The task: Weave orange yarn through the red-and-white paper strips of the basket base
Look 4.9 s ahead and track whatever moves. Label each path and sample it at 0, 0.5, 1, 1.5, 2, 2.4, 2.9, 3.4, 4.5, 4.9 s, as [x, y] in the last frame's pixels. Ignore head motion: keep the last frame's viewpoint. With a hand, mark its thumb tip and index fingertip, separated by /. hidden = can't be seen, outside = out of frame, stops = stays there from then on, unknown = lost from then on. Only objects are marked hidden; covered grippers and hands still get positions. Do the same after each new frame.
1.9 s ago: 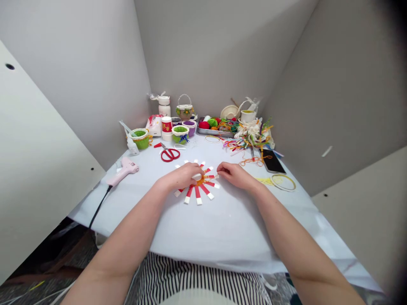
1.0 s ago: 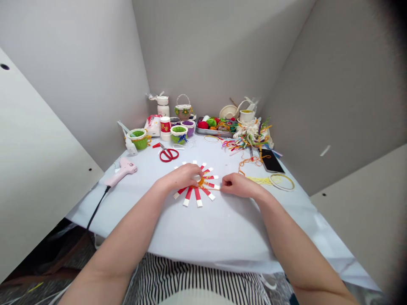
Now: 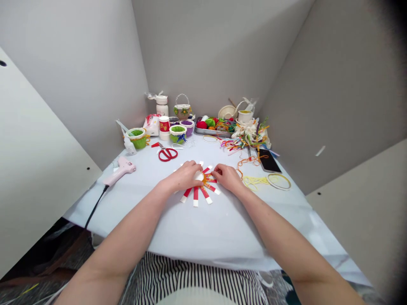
left hand: [202, 184]/[203, 173] [194, 181]/[204, 181] [195, 181]/[205, 180] [198, 184]/[208, 185] [200, 182]/[205, 175] [194, 177]/[205, 179] [195, 178]/[204, 182] [198, 180]/[205, 185] [197, 178]/[206, 182] [199, 179]/[208, 186]
right hand: [213, 173]/[214, 174] [221, 180]/[222, 183] [224, 185]/[225, 187] [214, 173]/[214, 176] [214, 174]/[214, 176] [219, 178]/[219, 181] [225, 184]/[226, 186] [217, 170]/[216, 172] [225, 180]/[225, 182] [227, 183]/[227, 184]

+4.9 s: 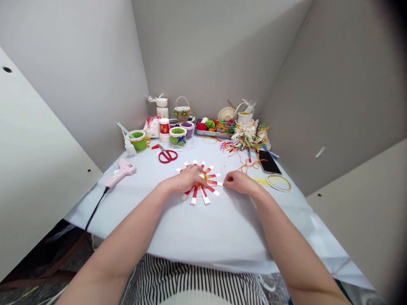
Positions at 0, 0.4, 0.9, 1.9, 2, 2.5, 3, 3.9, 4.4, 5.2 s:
left hand: [199, 181]/[208, 187] [201, 184]/[209, 185] [206, 184]/[207, 176] [197, 181]/[207, 188] [196, 181]/[207, 188] [202, 186]/[209, 183] [201, 182]/[206, 177] [197, 183]/[209, 185] [203, 184]/[209, 181] [195, 180]/[206, 185]
right hand: [227, 184]/[227, 186] [217, 171]/[216, 174] [214, 172]/[213, 174] [226, 184]/[226, 186] [225, 182]/[225, 183] [215, 172]/[214, 174] [215, 174]/[215, 176] [223, 175]/[218, 172] [216, 172]/[212, 171] [223, 181]/[219, 179]

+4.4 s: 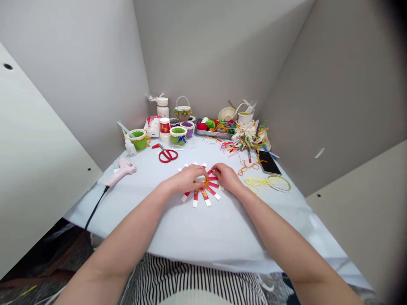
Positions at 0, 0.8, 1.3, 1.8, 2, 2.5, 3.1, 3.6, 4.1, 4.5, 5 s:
left hand: [203, 184]/[209, 181] [195, 180]/[206, 185] [195, 181]/[206, 186] [204, 183]/[207, 182] [203, 181]/[208, 168] [195, 179]/[204, 177] [195, 181]/[204, 182] [202, 185]/[207, 182] [196, 180]/[203, 176] [194, 179]/[204, 181] [196, 181]/[207, 185]
right hand: [216, 172]/[212, 171] [223, 181]/[219, 178] [224, 175]/[219, 172] [214, 170]/[210, 171] [213, 170]/[210, 170] [219, 177]/[216, 174] [225, 181]/[222, 176] [215, 171]/[211, 169] [216, 174]/[212, 170] [225, 181]/[221, 178] [218, 173]/[214, 170]

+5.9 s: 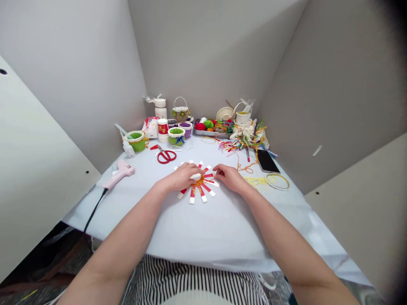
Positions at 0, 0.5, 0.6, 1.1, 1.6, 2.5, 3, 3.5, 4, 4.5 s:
left hand: [195, 180]/[205, 176] [195, 183]/[205, 184] [195, 183]/[205, 185] [204, 186]/[207, 186] [196, 181]/[204, 178] [197, 184]/[204, 181] [202, 187]/[207, 184] [197, 182]/[203, 178] [192, 179]/[202, 179] [194, 179]/[203, 181]
right hand: [216, 176]/[213, 172] [227, 181]/[222, 178] [226, 180]/[222, 176] [215, 170]/[210, 168] [215, 175]/[211, 173] [223, 178]/[219, 174] [212, 171]/[209, 171] [216, 175]/[213, 172] [223, 183]/[220, 180] [219, 175]/[214, 172]

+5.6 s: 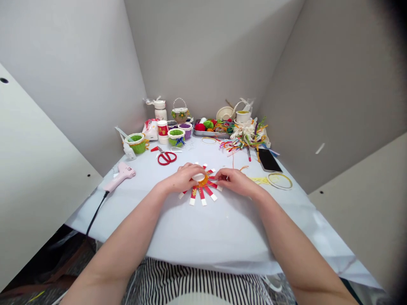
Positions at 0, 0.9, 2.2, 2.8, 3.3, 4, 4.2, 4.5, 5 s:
orange yarn: [241, 169] [236, 180] [235, 172] [235, 177] [236, 179] [235, 169] [235, 170] [234, 171] [234, 177]
left hand: [196, 182]/[207, 178] [198, 182]/[208, 183] [204, 184]/[206, 174] [202, 184]/[208, 183] [205, 188]/[208, 183] [204, 183]/[208, 184] [204, 185]/[209, 182] [197, 183]/[206, 182] [195, 183]/[206, 182]
right hand: [218, 182]/[215, 182] [221, 203]/[218, 209] [218, 185]/[221, 189] [216, 192]/[212, 195] [227, 200]/[222, 203] [218, 178]/[219, 181] [217, 179]/[217, 182] [217, 186]/[215, 188] [220, 192]/[215, 195]

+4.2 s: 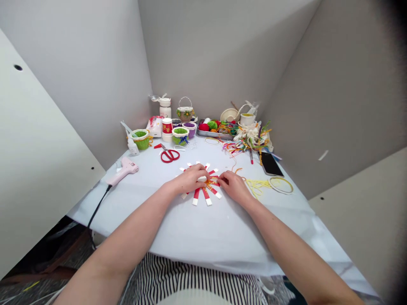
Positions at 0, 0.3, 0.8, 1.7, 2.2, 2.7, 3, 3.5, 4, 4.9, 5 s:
orange yarn: [237, 171] [236, 173] [236, 178] [236, 171] [236, 172] [236, 174] [238, 183] [238, 177] [238, 174] [237, 175] [238, 179]
left hand: [205, 185]/[210, 182] [198, 182]/[208, 182] [197, 182]/[207, 182] [197, 184]/[207, 184] [205, 184]/[208, 177] [198, 182]/[205, 176] [195, 183]/[204, 180] [195, 184]/[203, 180] [202, 184]/[206, 177] [196, 183]/[204, 176] [195, 184]/[204, 178]
right hand: [219, 180]/[219, 182] [218, 186]/[216, 189] [221, 193]/[216, 195] [219, 179]/[219, 183] [217, 181]/[218, 184] [224, 186]/[219, 187] [226, 200]/[219, 203] [222, 188]/[220, 191] [217, 179]/[216, 182] [224, 187]/[219, 188] [226, 194]/[221, 196]

